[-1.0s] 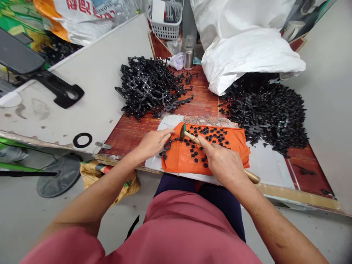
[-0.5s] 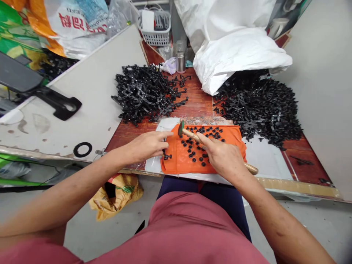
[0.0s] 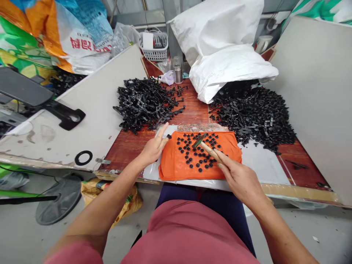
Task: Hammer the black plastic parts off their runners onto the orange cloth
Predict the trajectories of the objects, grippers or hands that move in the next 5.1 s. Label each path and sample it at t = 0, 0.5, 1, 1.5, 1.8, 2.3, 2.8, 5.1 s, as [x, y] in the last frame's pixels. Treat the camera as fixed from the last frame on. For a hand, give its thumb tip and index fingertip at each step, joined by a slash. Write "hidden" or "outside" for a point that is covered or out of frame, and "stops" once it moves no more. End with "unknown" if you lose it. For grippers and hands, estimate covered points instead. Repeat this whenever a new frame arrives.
green-headed hammer with wooden handle: [212, 153] [211, 154] [189, 140] [206, 151] [208, 154] [214, 160] [212, 161] [243, 161]
black plastic branched part: [168, 138] [169, 138] [177, 173] [194, 170] [174, 166] [174, 157] [176, 156] hidden
left hand: [167, 139]/[169, 133] [172, 137]/[174, 136] [186, 145]/[188, 149] [195, 177]/[200, 165] [178, 155]/[177, 158] [175, 145]/[174, 149] [176, 144]/[175, 148] unknown
right hand: [220, 163]/[213, 149] [220, 165]/[213, 151] [189, 153]/[188, 150] [199, 167]/[199, 163] [205, 167]/[203, 166] [217, 171]/[212, 168] [215, 171]/[210, 166] [247, 172]/[243, 158]

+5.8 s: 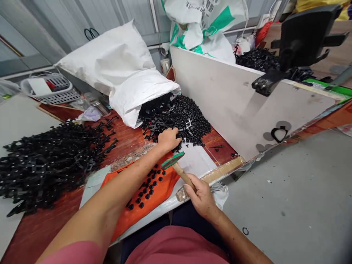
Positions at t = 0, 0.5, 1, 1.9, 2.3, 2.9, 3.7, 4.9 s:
green-headed hammer with wooden handle: [184, 176] [185, 175] [187, 171] [187, 169] [187, 169] [184, 171] [138, 195] [143, 193]
black plastic branched part: hidden [149, 132] [104, 218] [109, 225] [109, 228] [108, 228] [116, 224] [127, 226]
left hand: [181, 138]/[178, 134] [149, 128]/[149, 125] [112, 199]/[115, 201] [118, 203]/[118, 205] [120, 205]/[118, 208] [118, 204]/[117, 206] [122, 206]/[119, 207] [132, 230]/[130, 219]
right hand: [186, 185]/[181, 178] [186, 184]/[182, 178] [186, 181]/[184, 174] [186, 181]/[185, 172] [184, 181]/[184, 172] [183, 182]/[182, 173] [148, 205]/[140, 190] [154, 200]/[147, 187]

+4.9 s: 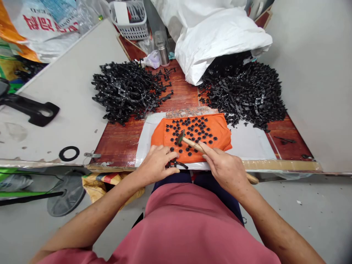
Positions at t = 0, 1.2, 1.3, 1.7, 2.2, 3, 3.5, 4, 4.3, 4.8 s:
green-headed hammer with wooden handle: [196, 147] [209, 159] [210, 160] [212, 159] [212, 161] stops
black plastic branched part: [175, 164] [171, 161] [170, 162] [170, 165] [169, 168] [170, 166] [165, 165] [161, 159] [165, 149] [174, 151]
left hand: [179, 168]/[177, 160] [174, 166]/[175, 163] [173, 165]/[174, 164] [171, 169]/[175, 170] [171, 169]/[175, 171] [171, 169]/[173, 165] [167, 168]/[169, 165] [160, 150]/[162, 151] [167, 152]/[168, 152] [173, 152]/[174, 153]
right hand: [206, 156]/[200, 143] [218, 171]/[213, 157] [219, 172]/[214, 157] [220, 172]/[215, 158] [219, 172]/[213, 158] [215, 173]/[210, 159] [217, 174]/[211, 161] stops

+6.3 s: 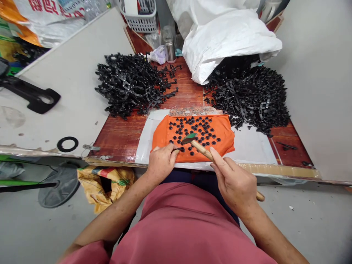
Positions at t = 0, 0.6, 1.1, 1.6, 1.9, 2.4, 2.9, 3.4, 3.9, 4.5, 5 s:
green-headed hammer with wooden handle: [205, 152] [200, 154] [199, 153] [204, 152] [195, 153] [196, 149] [211, 156] [204, 151] [189, 138] [189, 133] [242, 145]
black plastic branched part: [177, 149] [177, 149] [172, 154] [173, 154] [186, 160] [183, 165] [171, 143] [172, 145] [171, 145] [170, 145] hidden
left hand: [177, 150]/[176, 151] [178, 151]/[177, 152] [168, 166]/[176, 168] [174, 153]/[173, 153] [188, 159]/[188, 157] [177, 156]/[181, 156] [169, 132]/[168, 138] [169, 133]/[170, 137] [168, 131]/[170, 135] [169, 132]/[171, 135] [166, 70]/[162, 69]
right hand: [212, 164]/[206, 149] [211, 166]/[204, 151] [212, 163]/[202, 149] [203, 165]/[200, 155] [192, 166]/[192, 163] [193, 165]/[190, 161] [216, 168]/[210, 159] [212, 161]/[206, 149] [201, 147]/[193, 133] [201, 143]/[194, 128] [243, 157]/[240, 144]

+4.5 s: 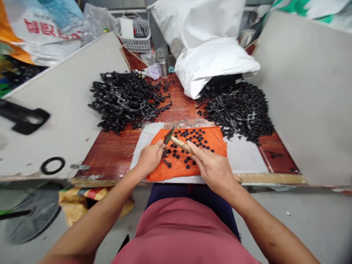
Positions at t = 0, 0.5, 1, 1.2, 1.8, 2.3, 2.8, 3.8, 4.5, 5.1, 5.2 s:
green-headed hammer with wooden handle: [185, 147] [236, 155] [232, 156] [233, 156] [230, 157] [231, 158] [231, 160] [236, 162] [233, 165] [236, 163] [236, 163]
black plastic branched part: hidden hidden hidden hidden hidden hidden [223, 99] [199, 89] [166, 162] [167, 167] [167, 167]
left hand: [165, 145]/[166, 148] [161, 89]/[157, 87] [215, 107]/[217, 108] [216, 107]/[217, 107] [220, 90]/[215, 89] [207, 105]/[211, 104] [228, 105]/[225, 107] [204, 85]/[204, 86] [171, 148]/[166, 157] [169, 156]/[164, 165] [169, 156]/[164, 165]
right hand: [197, 157]/[190, 142] [237, 167]/[234, 154] [237, 167]/[231, 154] [238, 168]/[231, 154] [234, 167]/[227, 155] [234, 168]/[228, 156] [235, 168]/[228, 156] [233, 168]/[228, 162] [236, 176]/[230, 170] [234, 173]/[230, 167] [234, 173]/[230, 168]

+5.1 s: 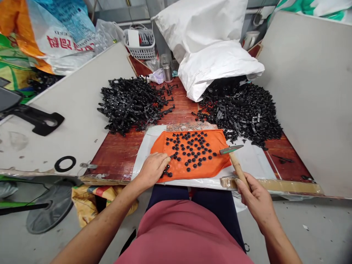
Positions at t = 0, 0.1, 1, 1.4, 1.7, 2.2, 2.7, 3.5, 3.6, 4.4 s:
green-headed hammer with wooden handle: [238, 168] [238, 168] [193, 158] [191, 164] [190, 162] [208, 164] [208, 168] [207, 169] [207, 170] [194, 165]
black plastic branched part: [167, 169] [167, 169] [169, 169] [162, 165] [165, 166] [167, 170] [172, 173] stops
left hand: [169, 159]/[164, 167] [169, 159]/[165, 167] [171, 160]/[167, 168] [152, 154]/[154, 153] [164, 164]/[164, 160] [166, 159]/[169, 154] [173, 159]/[170, 168] [174, 160]/[171, 168] [175, 160]/[171, 169] [176, 162]/[172, 169]
right hand: [236, 179]/[233, 172] [236, 179]/[232, 173] [203, 171]/[194, 156] [204, 174]/[193, 158] [203, 175]/[192, 158] [219, 178]/[212, 161] [219, 181]/[213, 165] [217, 181]/[211, 166] [217, 181]/[210, 166] [209, 175]/[198, 160]

